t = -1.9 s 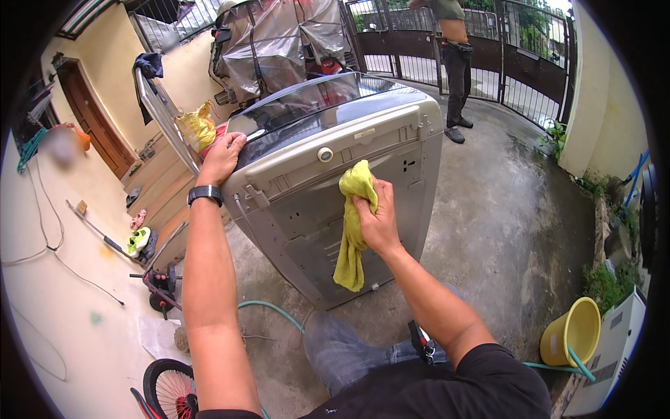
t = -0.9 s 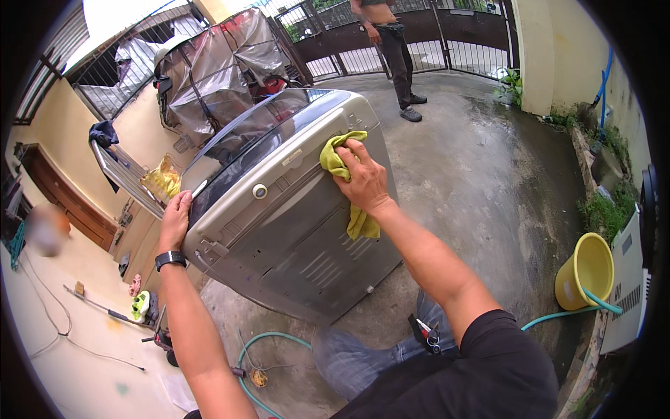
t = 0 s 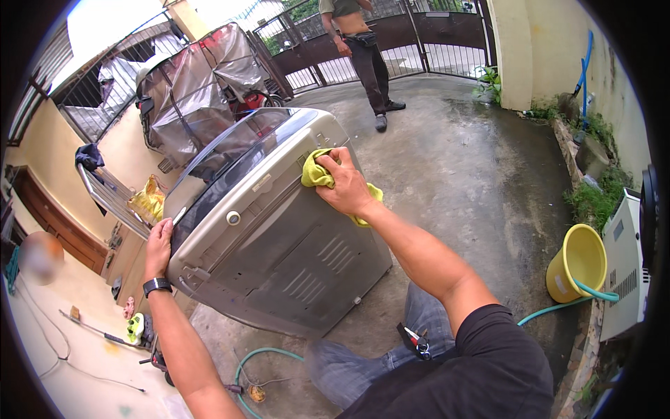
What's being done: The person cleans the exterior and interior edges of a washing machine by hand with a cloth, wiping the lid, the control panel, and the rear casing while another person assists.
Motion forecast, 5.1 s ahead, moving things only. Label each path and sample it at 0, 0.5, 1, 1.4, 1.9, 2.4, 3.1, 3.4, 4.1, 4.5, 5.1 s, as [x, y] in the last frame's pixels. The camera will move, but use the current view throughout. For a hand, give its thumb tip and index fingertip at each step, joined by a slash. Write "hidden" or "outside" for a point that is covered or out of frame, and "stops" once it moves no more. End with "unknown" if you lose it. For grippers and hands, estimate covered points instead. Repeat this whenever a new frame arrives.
yellow-green cleaning cloth: [325, 176] [345, 152] [358, 166] [358, 154] [361, 136] [353, 144] [359, 166] [395, 250] [397, 261] [375, 252] [368, 273]
right hand: [320, 183]/[320, 161] [322, 152]/[320, 133] [340, 143]/[336, 127] [332, 119]/[326, 100] [344, 142]/[350, 130] [337, 143]/[341, 133] [328, 176]/[341, 168] [399, 238]/[401, 242] [398, 251]/[402, 255] [370, 243]/[380, 241] [367, 263]/[368, 268]

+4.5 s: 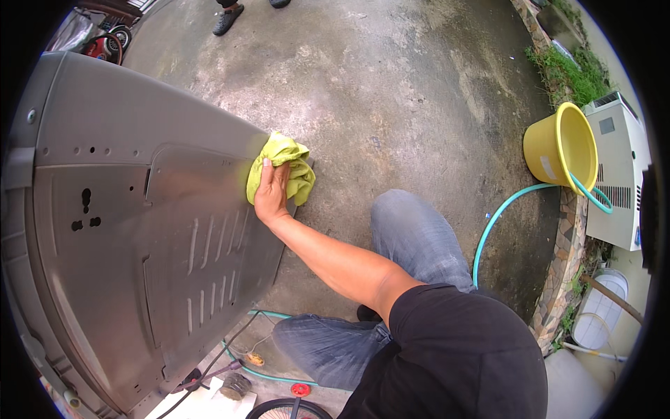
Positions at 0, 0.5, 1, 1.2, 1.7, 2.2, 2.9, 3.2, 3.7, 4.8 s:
yellow-green cleaning cloth: [284, 168] [286, 190] [317, 170] [289, 177] [300, 166] [120, 218] [120, 340] [154, 384] [153, 389] [163, 399]
right hand: [270, 160]/[285, 146] [278, 180]/[283, 180] [320, 156]/[316, 159] [290, 165]/[291, 161] [267, 176]/[281, 155] [109, 279]/[108, 214] [142, 359]/[115, 364] outside/[145, 397] unknown

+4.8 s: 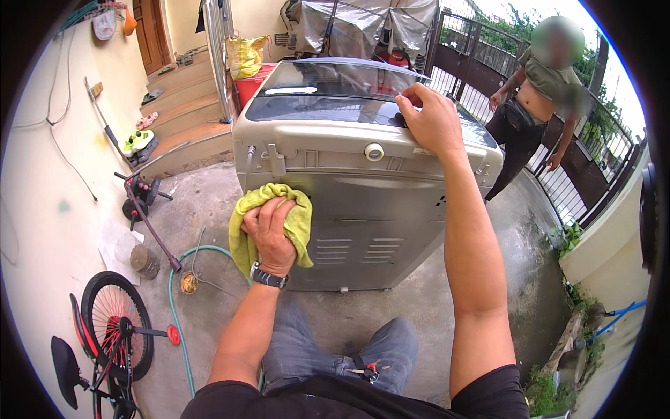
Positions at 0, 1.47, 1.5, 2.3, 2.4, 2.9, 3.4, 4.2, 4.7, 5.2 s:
yellow-green cleaning cloth: [270, 218] [285, 205] [291, 205] [256, 200] [260, 207] [259, 200] [283, 212] [248, 198] [259, 187] [251, 181]
left hand: [299, 214]/[293, 199] [323, 197]/[311, 183] [328, 196]/[315, 181] [285, 180]/[265, 158] [287, 191]/[278, 166] [281, 186]/[269, 157] [289, 186]/[266, 160] [246, 148]/[245, 136] [257, 137]/[231, 126] [257, 103]/[290, 75]

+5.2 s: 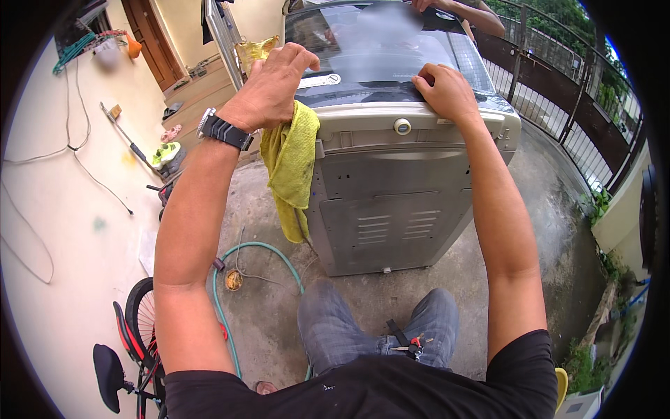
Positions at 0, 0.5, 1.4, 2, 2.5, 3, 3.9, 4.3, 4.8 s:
yellow-green cleaning cloth: [292, 166] [303, 173] [298, 156] [290, 162] [320, 165] [297, 152] [281, 172] [290, 174] [281, 189]
left hand: [287, 95]/[314, 66] [299, 116]/[267, 88] [256, 95]/[232, 84] [319, 153]/[296, 139] [320, 118]/[302, 111] [281, 123]/[270, 117] [291, 113]/[281, 103] [303, 131]/[298, 115] [281, 149]/[280, 132]
right hand: [415, 78]/[423, 80] [415, 80]/[422, 80] [419, 78]/[425, 80] [419, 77]/[426, 79] [421, 75]/[426, 77] [332, 142]/[324, 124] [330, 118]/[314, 95] [324, 120]/[324, 109] [321, 135]/[316, 130]

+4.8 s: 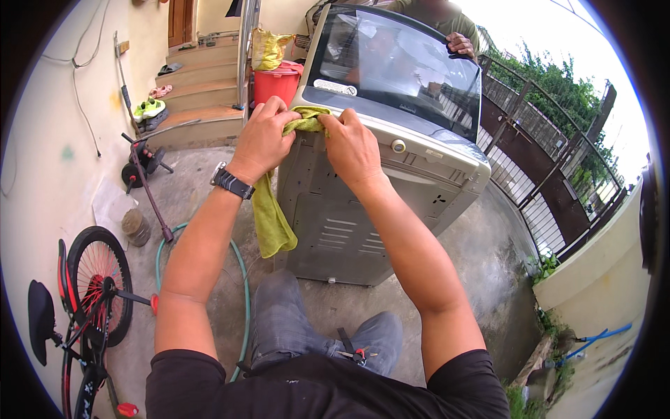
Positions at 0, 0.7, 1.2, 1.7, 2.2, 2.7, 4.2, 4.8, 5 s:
yellow-green cleaning cloth: [278, 168] [293, 176] [284, 175] [291, 160] [295, 195] [358, 195] [478, 200] [375, 210] [378, 205]
left hand: [291, 133]/[296, 117] [309, 127]/[316, 114] [302, 129]/[315, 118] [298, 116]/[307, 97] [292, 166]/[288, 142] [347, 185]/[345, 164] [321, 129]/[320, 112] stops
right hand: [331, 132]/[329, 127] [332, 152]/[341, 138] [336, 149]/[342, 135] [339, 125]/[335, 111] [300, 142]/[302, 137] [360, 142]/[364, 130] [492, 192]/[496, 187] [410, 173]/[419, 156] [418, 173]/[423, 159]

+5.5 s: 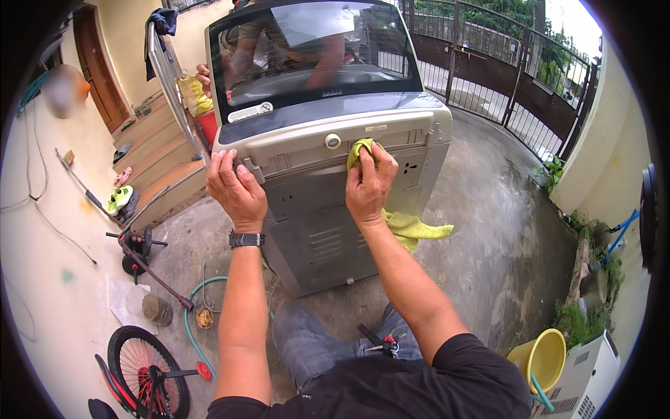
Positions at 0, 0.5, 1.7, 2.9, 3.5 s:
yellow-green cleaning cloth: [387, 204] [349, 210] [364, 214] [281, 248] [252, 226]
left hand: [241, 167]/[232, 151] [237, 170]/[228, 154] [239, 171]/[230, 154] [290, 250]/[281, 253] [294, 214]/[281, 202]
right hand: [359, 164]/[361, 148] [354, 170]/[350, 153] [359, 174]/[359, 158] [277, 215]/[264, 207] [302, 110]/[306, 102]

